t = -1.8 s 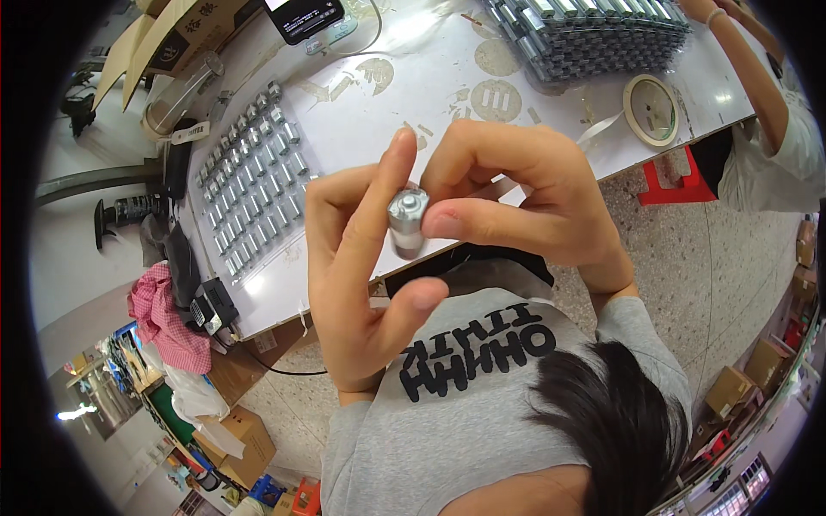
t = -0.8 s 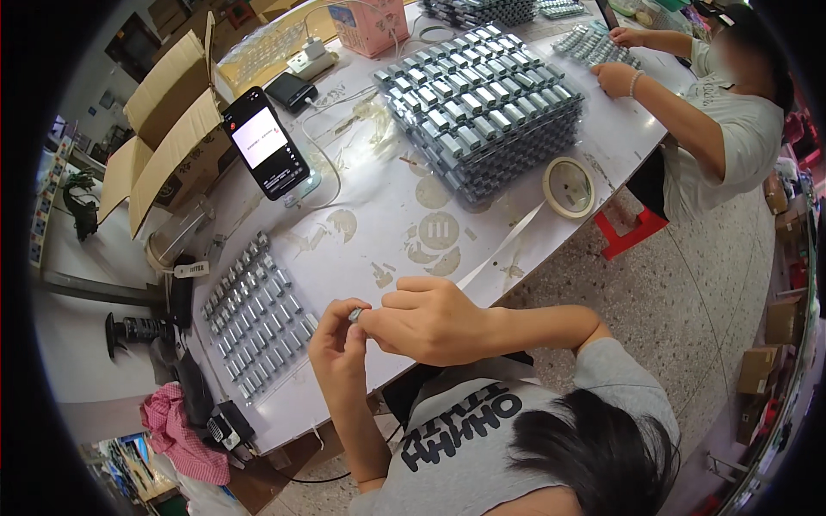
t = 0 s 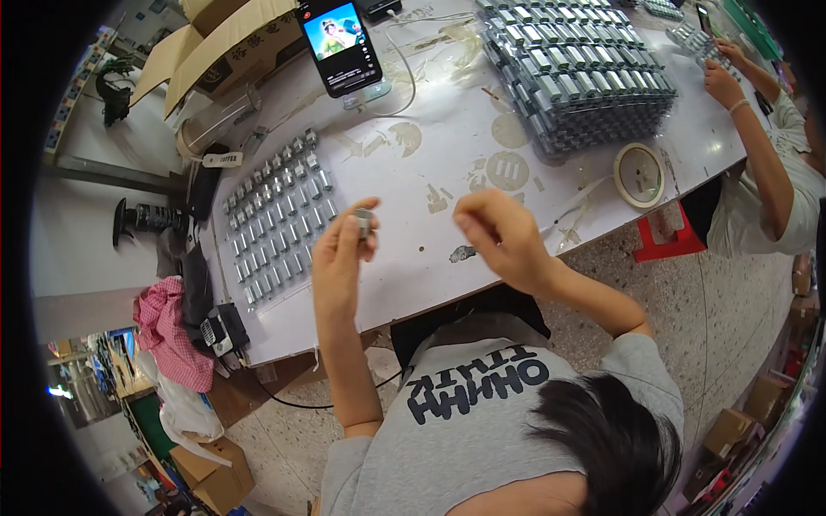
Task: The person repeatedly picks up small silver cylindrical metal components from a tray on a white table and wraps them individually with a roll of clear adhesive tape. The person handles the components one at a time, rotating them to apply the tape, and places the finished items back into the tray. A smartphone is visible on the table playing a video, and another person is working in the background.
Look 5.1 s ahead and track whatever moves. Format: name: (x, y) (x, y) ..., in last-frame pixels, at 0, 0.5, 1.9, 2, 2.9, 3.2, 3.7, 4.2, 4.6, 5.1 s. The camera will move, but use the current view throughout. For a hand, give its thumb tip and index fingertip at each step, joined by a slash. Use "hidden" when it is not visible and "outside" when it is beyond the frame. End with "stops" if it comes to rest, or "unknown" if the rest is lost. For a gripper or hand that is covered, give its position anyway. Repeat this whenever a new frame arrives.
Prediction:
small silver cylindrical motor: (363, 224) (218, 264) (226, 231) stops
small silver cylindrical motor: hidden hidden hidden hidden hidden hidden hidden hidden (234, 252) (308, 257)
left hand: (355, 218)/(369, 204) (224, 264)/(215, 256) (231, 234)/(226, 230) (230, 234)/(226, 230) (346, 94)/(343, 78) (330, 79)/(310, 52) (229, 268)/(223, 260) (240, 250)/(231, 242) (242, 252)/(231, 244) (307, 267)/(302, 250)
right hand: (462, 223)/(464, 220) (475, 186)/(472, 181) (465, 202)/(448, 187) (464, 203)/(448, 190) (470, 205)/(459, 198) (467, 212)/(455, 204) (472, 206)/(462, 200) (478, 197)/(467, 191) (475, 197)/(466, 192) (458, 222)/(445, 212)

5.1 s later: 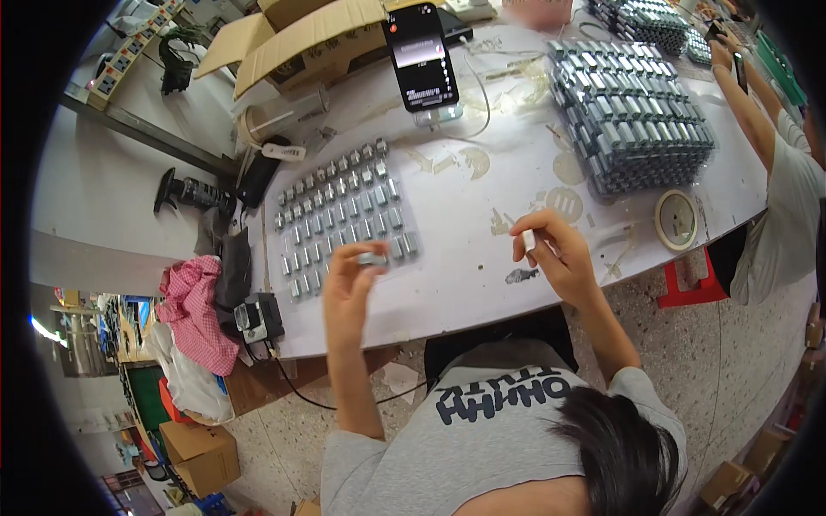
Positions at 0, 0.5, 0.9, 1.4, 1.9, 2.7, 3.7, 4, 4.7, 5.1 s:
small silver cylindrical motor: (372, 258) (498, 278) (506, 299) (515, 293) (514, 292) (514, 289) (532, 284) (528, 296) (554, 277) (553, 295)
left hand: (369, 268)/(366, 250) (505, 304)/(485, 242) (517, 326)/(494, 264) (523, 319)/(503, 259) (521, 313)/(505, 258) (529, 320)/(495, 255) (536, 304)/(526, 260) (538, 316)/(521, 271) (568, 312)/(546, 238) (556, 314)/(552, 269)
right hand: (524, 243)/(515, 232) (529, 298)/(528, 294) (520, 314)/(539, 308) (531, 304)/(539, 302) (522, 307)/(541, 297) (531, 293)/(545, 298) (540, 287)/(554, 286) (560, 293)/(566, 296) (560, 290)/(560, 286) (564, 305)/(578, 294)

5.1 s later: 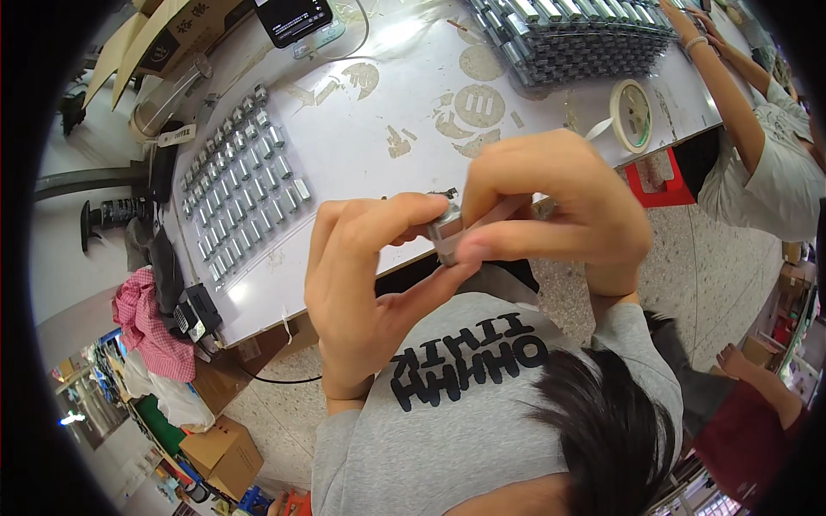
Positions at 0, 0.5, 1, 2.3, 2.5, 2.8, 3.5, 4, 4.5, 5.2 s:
small silver cylindrical motor: (448, 232) (443, 233) (459, 247) (466, 215) (467, 222) (467, 213) (477, 189) (491, 194) (481, 194) (439, 204)
roll of adhesive tape: (631, 116) (637, 117) (634, 118) (638, 119) (639, 118) (641, 120) (636, 120) (627, 118) (595, 140) (583, 147)
left hand: (465, 254)/(432, 198) (469, 252)/(424, 197) (499, 297)/(447, 204) (490, 256)/(443, 172) (492, 271)/(440, 170) (479, 272)/(442, 160) (483, 221)/(460, 134) (496, 235)/(476, 158) (475, 229)/(459, 166) (437, 218)/(452, 194)
right hand: (463, 247)/(490, 225) (491, 243)/(506, 235) (484, 249)/(487, 236) (491, 218)/(511, 217) (493, 223)/(508, 220) (509, 224)/(512, 222) (504, 204)/(511, 192) (519, 187)/(515, 184) (496, 199)/(496, 199) (449, 230)/(455, 227)

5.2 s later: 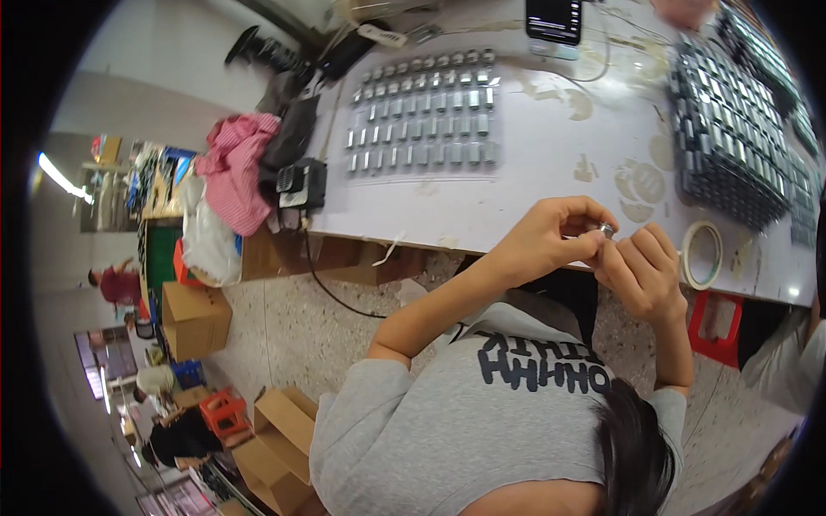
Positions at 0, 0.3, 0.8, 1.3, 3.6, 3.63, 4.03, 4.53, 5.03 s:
small silver cylindrical motor: (605, 231) (581, 223) (456, 166) (446, 194) hidden hidden hidden hidden hidden
small silver cylindrical motor: (372, 112) (372, 112) (372, 112) (372, 112) hidden hidden (364, 115) (353, 105) (432, 136)
left hand: (597, 240)/(613, 230) (575, 213)/(591, 214) (459, 176)/(455, 148) (437, 196)/(450, 166) (351, 100)/(344, 81) (341, 111)/(334, 95) (367, 117)/(366, 106) (360, 108)/(355, 95) (415, 136)/(420, 122)
right hand: (603, 252)/(612, 253) (571, 259)/(575, 258) (617, 216)/(610, 216) (610, 222)/(606, 203) (581, 180)/(580, 175) (583, 179)/(582, 174) (595, 168)/(593, 167) (601, 160)/(597, 160) (598, 164)/(598, 159)

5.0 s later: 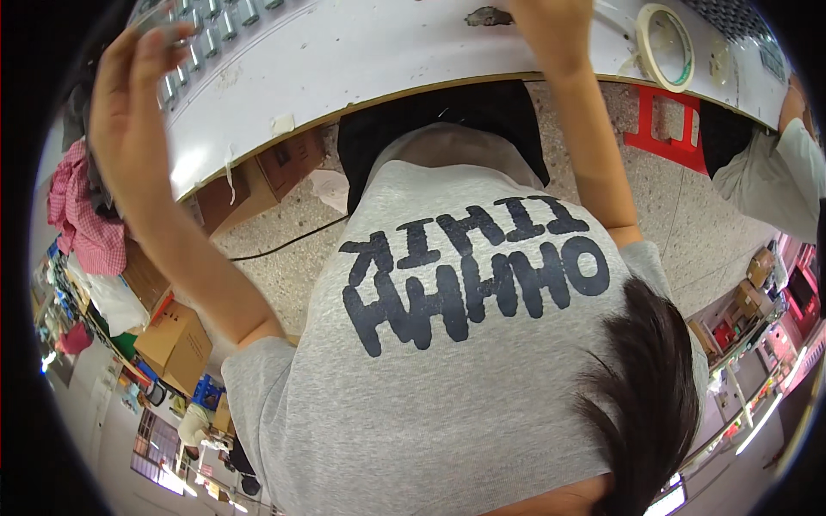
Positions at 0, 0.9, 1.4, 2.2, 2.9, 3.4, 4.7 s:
small silver cylindrical motor: (160, 19) (467, 92) (489, 101) (482, 99) (501, 63) (495, 35) (582, 11)
roll of adhesive tape: (665, 48) (649, 44) (648, 47) (648, 47) (646, 50) (647, 47) (640, 47)
left hand: (157, 37)/(167, 16) (482, 198)/(434, 44) (483, 204)/(456, 52) (483, 200)/(441, 48) (493, 153)/(469, 21) (502, 136)/(435, 1) (485, 64)/outside
right hand: outside (533, 138)/(534, 120) (516, 163)/(540, 137) (513, 172)/(533, 140) (479, 109)/(537, 89) (536, 76)/(538, 80) (503, 39)/(531, 19)

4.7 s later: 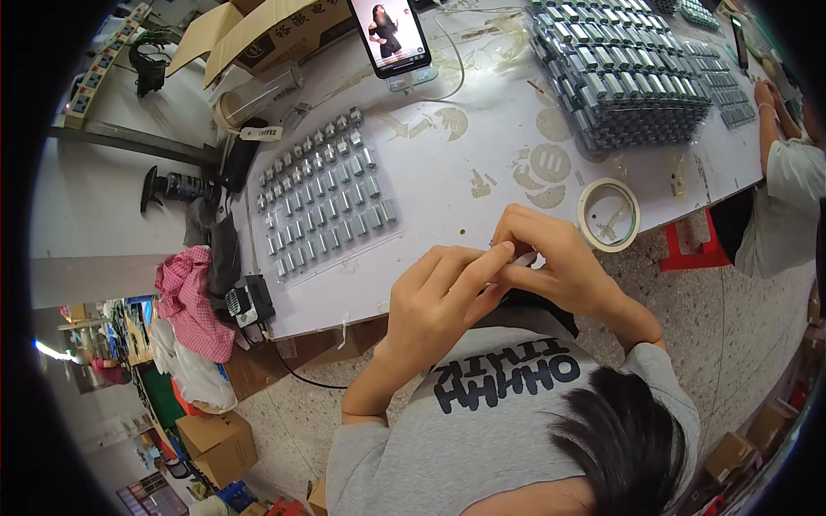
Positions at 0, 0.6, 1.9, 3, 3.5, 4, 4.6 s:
small silver cylindrical motor: (520, 258) (503, 274) (496, 280) (494, 278) (483, 295) (504, 253) (486, 278)
roll of adhesive tape: (608, 214) (609, 215) (612, 215) (584, 223) (591, 233) hidden hidden
left hand: (493, 283)/(504, 244) (496, 293)/(497, 249) (507, 304)/(490, 248) (509, 304)/(484, 247) (499, 350)/(469, 253) (503, 279)/(496, 227) (503, 313)/(481, 244)
right hand: (498, 270)/(510, 255) (525, 272)/(523, 269) (524, 275)/(527, 273) (527, 275)/(529, 278) (502, 295)/(501, 289) (498, 265)/(494, 273) (512, 289)/(510, 296)

